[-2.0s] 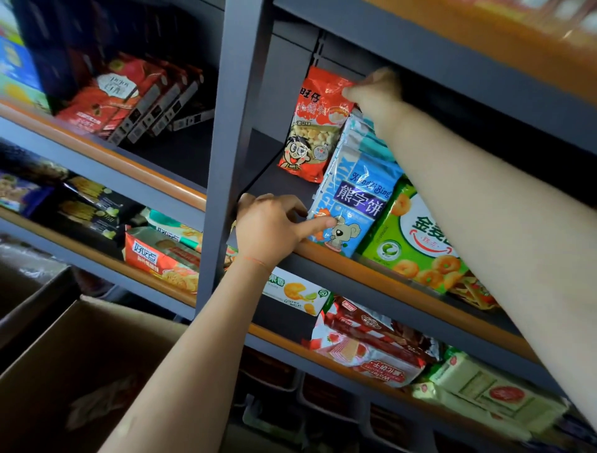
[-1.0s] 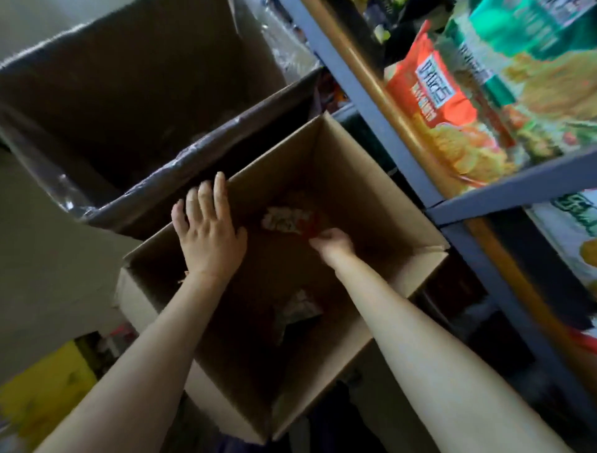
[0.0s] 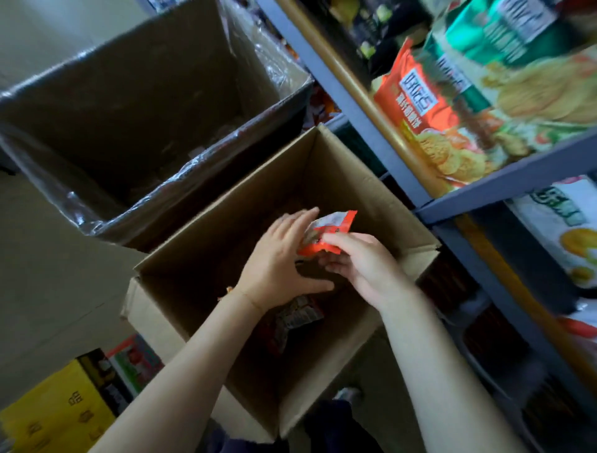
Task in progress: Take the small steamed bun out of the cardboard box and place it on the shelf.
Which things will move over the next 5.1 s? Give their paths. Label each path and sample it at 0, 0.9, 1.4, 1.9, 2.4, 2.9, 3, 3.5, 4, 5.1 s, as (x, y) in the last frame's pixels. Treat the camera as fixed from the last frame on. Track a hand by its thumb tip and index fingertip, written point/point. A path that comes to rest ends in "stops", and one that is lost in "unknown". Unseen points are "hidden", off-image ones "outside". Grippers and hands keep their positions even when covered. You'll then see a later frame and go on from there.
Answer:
red mini steamed bun packet: (325, 234) outside hidden hidden outside outside outside hidden hidden hidden
red mini steamed bun packet: (294, 319) (294, 319) (294, 319) (294, 319) (294, 319) (294, 319) (294, 319) (294, 319) (294, 319) (282, 320)
left hand: (331, 280)/(313, 213) outside unknown
right hand: (324, 236)/(316, 238) outside unknown

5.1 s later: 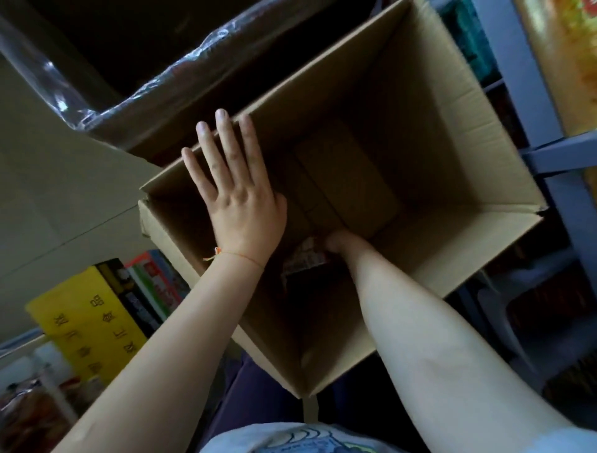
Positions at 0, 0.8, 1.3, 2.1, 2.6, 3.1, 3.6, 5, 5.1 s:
red mini steamed bun packet: (306, 262) outside hidden hidden hidden hidden hidden hidden hidden
left hand: (266, 184)/(238, 121) outside unknown
right hand: (316, 239)/(322, 242) outside unknown

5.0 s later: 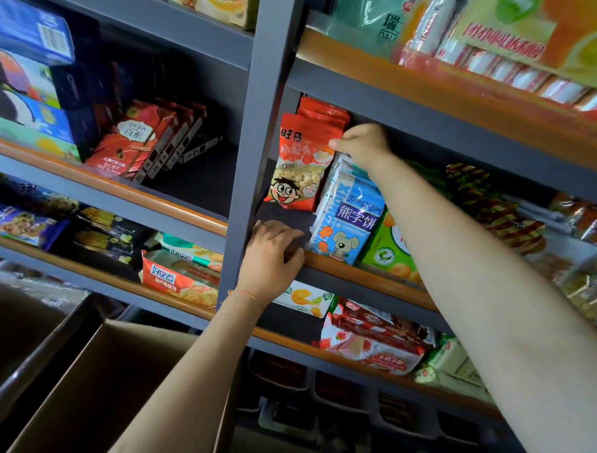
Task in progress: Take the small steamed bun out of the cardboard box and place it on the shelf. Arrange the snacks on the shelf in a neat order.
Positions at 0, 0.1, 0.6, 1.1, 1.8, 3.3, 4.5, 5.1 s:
left hand: (300, 248)/(298, 239) (299, 248)/(298, 239) (299, 248)/(297, 238) (298, 249)/(296, 240) (350, 262)/(344, 223) outside outside outside
right hand: (329, 144)/(336, 141) (327, 137)/(334, 135) (335, 149)/(341, 146) (326, 180)/(347, 167) (411, 286)/(415, 257) outside outside outside

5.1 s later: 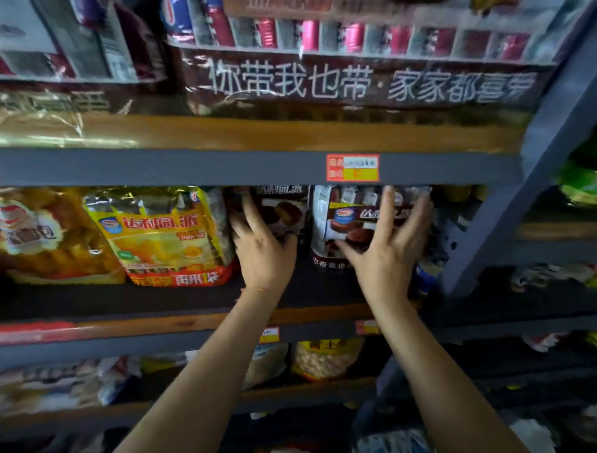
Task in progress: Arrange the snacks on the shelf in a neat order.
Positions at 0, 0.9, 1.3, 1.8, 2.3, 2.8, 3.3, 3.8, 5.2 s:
brown chocolate pie bag: (366, 227) (359, 219) (363, 210) (377, 219) (373, 222) stops
yellow egg pie bag: (163, 236) (163, 236) (163, 236) (163, 236) (163, 236) (163, 236) (163, 236) (169, 229) (171, 226)
left hand: (292, 236)/(246, 196) (327, 233)/(298, 192) (349, 225)/(316, 192) (285, 229)/(263, 206) (266, 204)/(237, 196) (273, 207)/(248, 193) (281, 233)/(276, 223) (128, 248)/(93, 223) (162, 235)/(129, 203)
right hand: (340, 237)/(393, 189) (350, 249)/(370, 197) (349, 257)/(396, 202) (333, 252)/(342, 225) (294, 215)/(299, 199) (326, 241)/(329, 238) (314, 269)/(318, 261) (179, 240)/(214, 219) (184, 242)/(219, 212)

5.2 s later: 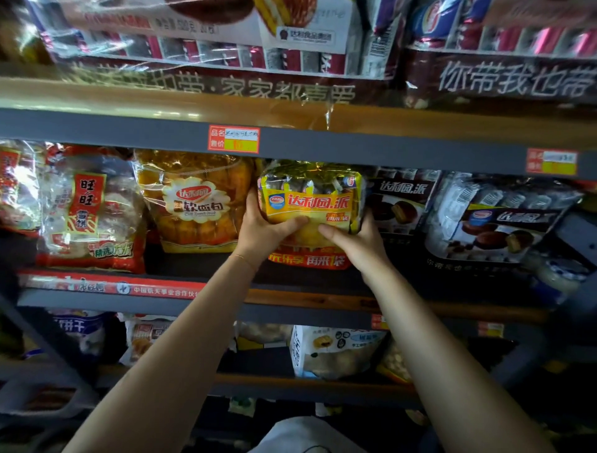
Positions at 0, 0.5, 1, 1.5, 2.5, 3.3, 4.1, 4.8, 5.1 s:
orange soft bread bag: (196, 201) (196, 201) (196, 201) (196, 201) (203, 201) (204, 203) (203, 206) (209, 204) (209, 204)
red and clear snow rice cracker bag: (91, 210) (91, 210) (91, 210) (91, 210) (91, 210) (91, 210) (91, 210) (100, 209) (121, 209)
left hand: (310, 218)/(269, 190) (312, 219)/(276, 193) (292, 211)/(273, 204) (269, 226)/(246, 214) (192, 242)/(163, 192) (202, 203)/(185, 143) (238, 242)/(221, 166) (127, 227)/(102, 182) (88, 250)/(41, 199)
right hand: (319, 228)/(344, 206) (312, 225)/(341, 205) (309, 219)/(346, 208) (307, 223)/(339, 211) (199, 257)/(225, 223) (204, 212)/(208, 163) (259, 239)/(307, 184) (236, 242)/(248, 226) (103, 244)/(133, 222)

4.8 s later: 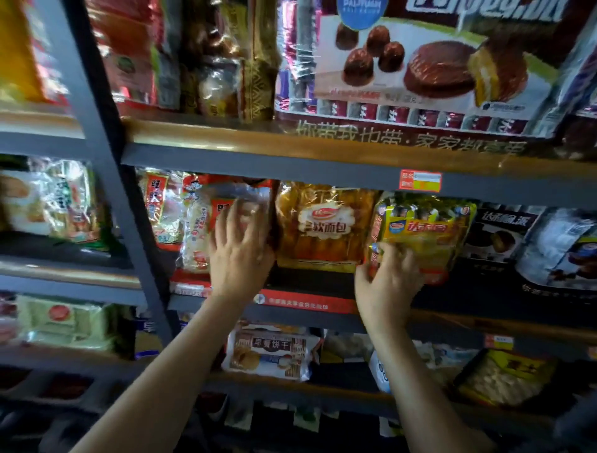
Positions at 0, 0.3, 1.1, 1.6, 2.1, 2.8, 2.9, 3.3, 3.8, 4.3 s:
red and clear snow rice cracker bag: (224, 227) (233, 227) (248, 219) (250, 218) (255, 218) (272, 225) stops
red and clear snow rice cracker bag: (160, 205) (160, 205) (160, 205) (160, 205) (160, 205) (160, 205) (160, 205) (154, 204) (163, 206) (134, 203)
green-trimmed senbei rice cracker bag: (70, 201) (70, 201) (70, 201) (70, 201) (70, 201) (70, 201) (62, 200) (74, 200) (88, 202) (73, 202)
left hand: (269, 245)/(254, 207) (227, 263)/(190, 218) (220, 243)/(214, 199) (222, 241)/(219, 199) (217, 262)/(220, 226) (79, 242)/(75, 219) (77, 236)/(70, 198) (96, 244)/(87, 192) (106, 234)/(103, 192) (71, 229)/(52, 191)
right hand: (366, 262)/(378, 249) (249, 259)/(266, 240) (244, 255)/(238, 208) (235, 257)/(243, 217) (247, 260)/(245, 228) (68, 271)/(73, 256) (89, 254)/(94, 222) (119, 218)/(162, 199) (128, 215)/(186, 200) (82, 226)/(120, 210)

